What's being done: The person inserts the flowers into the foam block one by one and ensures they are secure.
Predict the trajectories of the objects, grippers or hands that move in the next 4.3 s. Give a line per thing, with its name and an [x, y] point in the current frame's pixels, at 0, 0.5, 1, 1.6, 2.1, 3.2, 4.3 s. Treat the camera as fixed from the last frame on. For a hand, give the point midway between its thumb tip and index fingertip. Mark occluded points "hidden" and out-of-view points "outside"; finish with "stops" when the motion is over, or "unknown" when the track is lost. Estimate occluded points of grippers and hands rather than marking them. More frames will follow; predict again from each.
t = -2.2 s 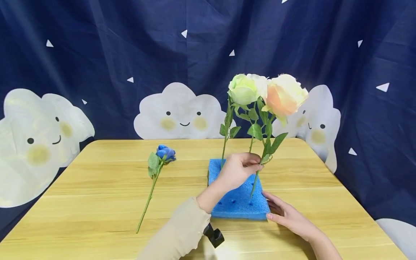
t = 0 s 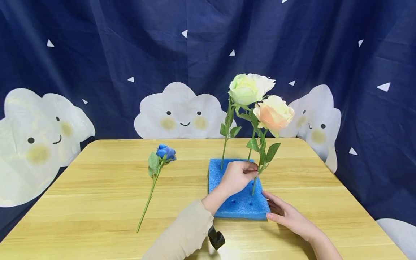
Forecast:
left hand: [258, 172] [258, 173] [252, 172] [216, 170] [171, 168] [152, 184] [151, 186]

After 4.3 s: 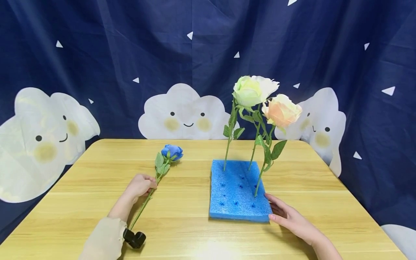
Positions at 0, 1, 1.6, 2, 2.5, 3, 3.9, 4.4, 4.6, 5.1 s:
blue rose with leafy stem: [161, 175] [174, 158] [183, 154] [193, 150] [206, 144] [223, 139] [231, 150] [229, 154] [230, 156] [230, 159]
left hand: [154, 186] [171, 172] [182, 168] [192, 166] [206, 162] [222, 157] [230, 165] [230, 168] [231, 171] [230, 175]

